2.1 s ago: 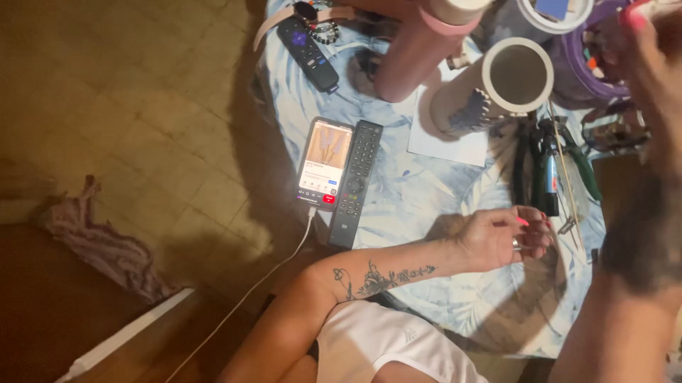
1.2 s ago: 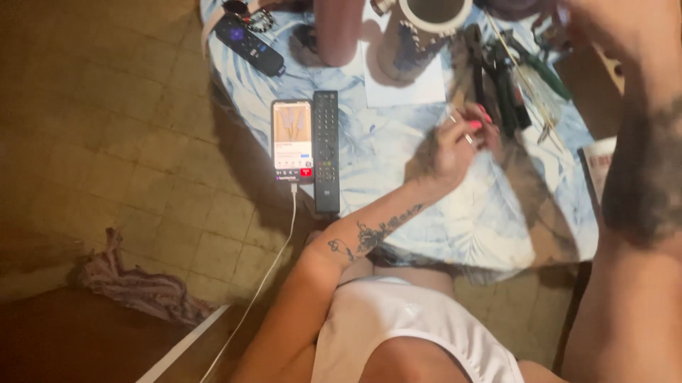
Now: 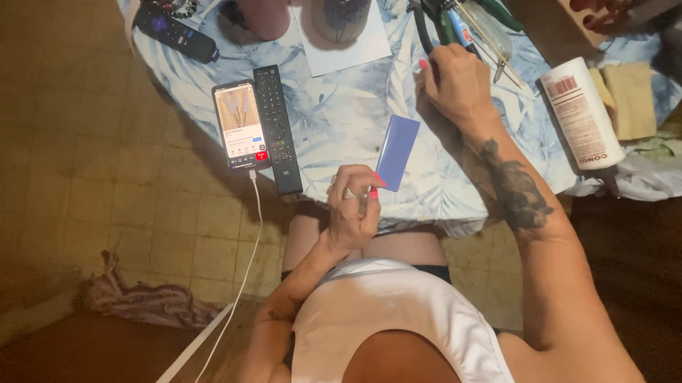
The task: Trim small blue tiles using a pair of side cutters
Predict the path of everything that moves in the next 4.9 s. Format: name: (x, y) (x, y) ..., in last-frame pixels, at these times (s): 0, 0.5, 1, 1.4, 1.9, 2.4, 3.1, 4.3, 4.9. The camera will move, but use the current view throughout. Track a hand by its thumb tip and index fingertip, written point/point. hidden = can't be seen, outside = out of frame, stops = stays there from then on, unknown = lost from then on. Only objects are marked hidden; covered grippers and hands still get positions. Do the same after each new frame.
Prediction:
translucent pistol-grip glass cutter: (493, 40) (493, 40) (493, 40) (493, 40) (521, 64) (556, 94) (483, 129) (467, 139) (440, 178)
left hand: (369, 192)/(380, 185) (365, 165)/(375, 159) (362, 167)/(371, 155) (364, 168)/(375, 156) (366, 164)/(371, 157) (409, 198)/(408, 152) (398, 194)/(398, 154) (405, 231)/(410, 187) (402, 215)/(387, 162)
right hand: (430, 64)/(436, 68) (521, 46)/(529, 58) (563, 32)/(565, 46) (522, 39)/(522, 42) (498, 50)/(519, 37) (550, 23)/(557, 41) (506, 124)/(512, 119) (462, 146)/(468, 142) (440, 187)/(442, 175)

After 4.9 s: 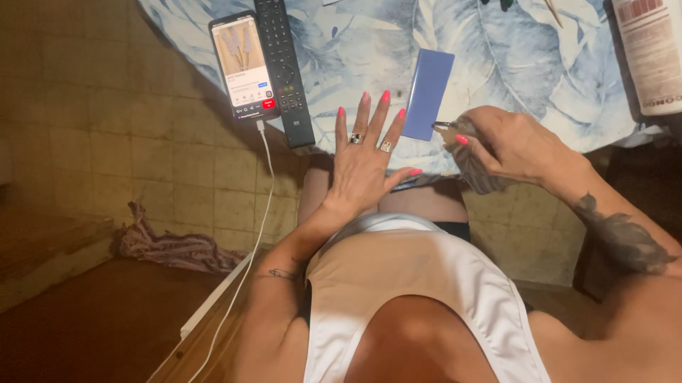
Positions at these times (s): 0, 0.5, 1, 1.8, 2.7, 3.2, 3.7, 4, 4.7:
translucent pistol-grip glass cutter: (465, 129) (460, 133) (458, 134) (454, 136) (448, 136) (443, 137) (432, 133) (426, 132) (459, 119)
right hand: (464, 140)/(467, 125) (458, 149)/(461, 126) (457, 149)/(464, 128) (454, 156)/(464, 137) (453, 151)/(465, 137) (449, 153)/(460, 138) (440, 147)/(449, 136) (434, 144)/(443, 137) (464, 129)/(480, 115)

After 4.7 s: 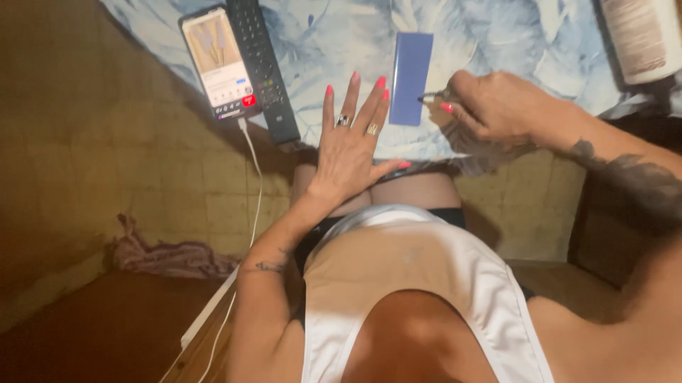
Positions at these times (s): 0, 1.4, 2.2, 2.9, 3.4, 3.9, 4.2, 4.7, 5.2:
large blue glass tile: (410, 79) (410, 79) (410, 79) (410, 79) (410, 79) (410, 79) (428, 76) (428, 89) (408, 100)
translucent pistol-grip glass cutter: (447, 99) (434, 101) (403, 101) (527, 27) (556, 52) (593, 84) stops
left hand: (406, 164)/(389, 92) (405, 161)/(391, 93) (404, 164)/(389, 92) (430, 110)/(399, 57) (417, 109)/(410, 35) (420, 101)/(406, 41) (431, 112)/(416, 53) (416, 116)/(402, 78) (389, 101)/(387, 78)
right hand: (452, 110)/(467, 94) (438, 125)/(454, 103) (413, 115)/(436, 102) (507, 26)/(540, 10) outside outside outside outside/(508, 10) (490, 18)/(499, 22)

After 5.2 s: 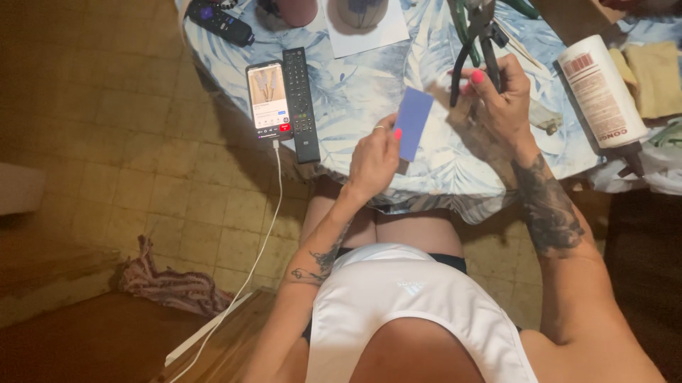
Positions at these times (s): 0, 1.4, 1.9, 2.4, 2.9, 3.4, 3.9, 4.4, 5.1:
large blue glass tile: (411, 124) (430, 88) (429, 89) (429, 89) (434, 93) (434, 100) (434, 101) (423, 109) (436, 112)
black-handled pliers: (477, 45) (461, 137) (461, 136) (460, 135) (464, 137) (463, 140) (462, 142) (461, 138) (506, 152)
left hand: (397, 129)/(399, 116) (402, 113)/(405, 86) (401, 114)/(403, 87) (400, 114)/(401, 88) (415, 114)/(416, 118) (416, 117)/(411, 130) (417, 118)/(410, 133) (409, 120)/(410, 118) (401, 123)/(407, 118)
right hand: (474, 73)/(483, 78) (476, 159)/(478, 153) (477, 158)/(479, 152) (475, 157)/(478, 138) (490, 155)/(482, 140) (487, 158)/(487, 157) (487, 159)/(491, 159) (483, 155)/(488, 171) (527, 178)/(535, 179)

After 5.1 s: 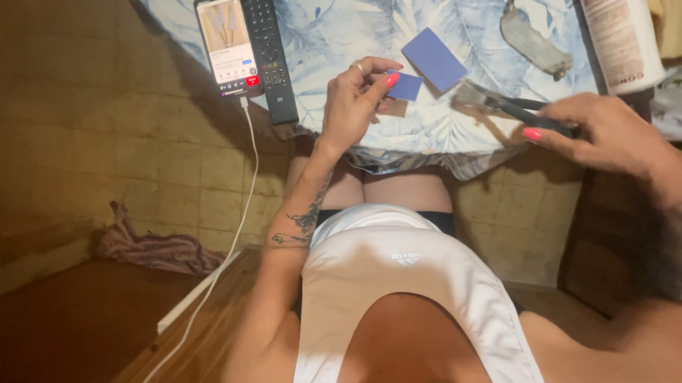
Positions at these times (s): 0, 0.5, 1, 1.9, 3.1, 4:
small blue glass tile piece: (404, 86) (415, 84) (401, 79) (402, 80) (391, 88) (377, 107)
black-handled pliers: (509, 106) (501, 98) (472, 95) (469, 97) (462, 107) outside
left hand: (392, 76)/(399, 70) (409, 74)/(412, 65) (401, 72)/(405, 64) (406, 73)/(409, 67) (396, 79)/(397, 76) (399, 168)/(396, 136)
right hand: (532, 137)/(538, 137) (519, 125)/(521, 128) (489, 119)/(486, 121) (485, 119)/(485, 125) (479, 132)/(491, 120) outside

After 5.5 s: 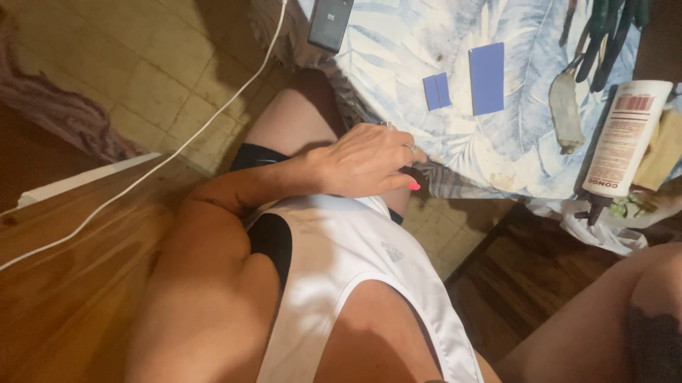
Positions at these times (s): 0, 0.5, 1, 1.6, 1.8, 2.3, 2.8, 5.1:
black-handled pliers: (607, 40) (607, 40) (607, 40) (607, 40) (607, 40) (607, 40) (646, 26) hidden
left hand: (414, 182)/(403, 164) (413, 191)/(400, 170) (385, 191)/(376, 177) (462, 199)/(489, 180) (483, 168)/(511, 152) (447, 148)/(461, 121) (452, 138)/(470, 111) (622, 100)/(628, 86)

